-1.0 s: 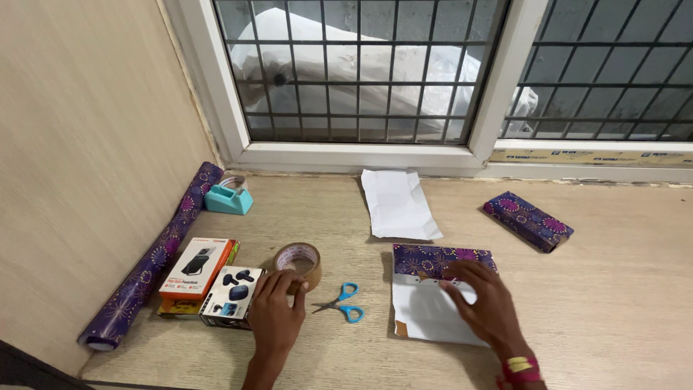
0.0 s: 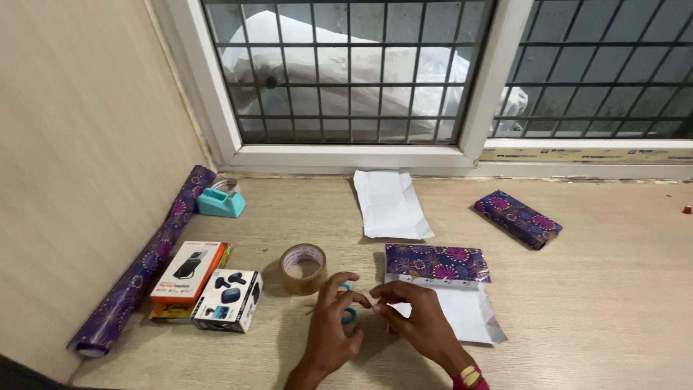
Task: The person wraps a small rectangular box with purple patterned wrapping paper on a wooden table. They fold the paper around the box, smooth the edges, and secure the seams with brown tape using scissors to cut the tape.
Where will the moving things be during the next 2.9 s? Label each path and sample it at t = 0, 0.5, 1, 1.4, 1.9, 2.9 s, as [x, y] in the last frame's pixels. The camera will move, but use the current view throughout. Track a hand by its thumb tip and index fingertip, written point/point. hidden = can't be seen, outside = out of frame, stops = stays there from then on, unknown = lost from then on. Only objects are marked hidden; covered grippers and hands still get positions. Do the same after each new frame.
small piece of brown tape: [375, 304] [413, 292] [466, 269] [477, 271] [466, 277] [466, 276]
left hand: [357, 330]/[364, 308] [399, 318]/[405, 289] [411, 293]/[408, 273] [428, 284]/[423, 267] [428, 280]/[430, 273] [427, 280]/[432, 272]
right hand: [376, 310]/[375, 293] [414, 301]/[414, 285] [472, 274]/[474, 260] [491, 280]/[493, 274] [468, 277]/[489, 279] [466, 278]/[488, 283]

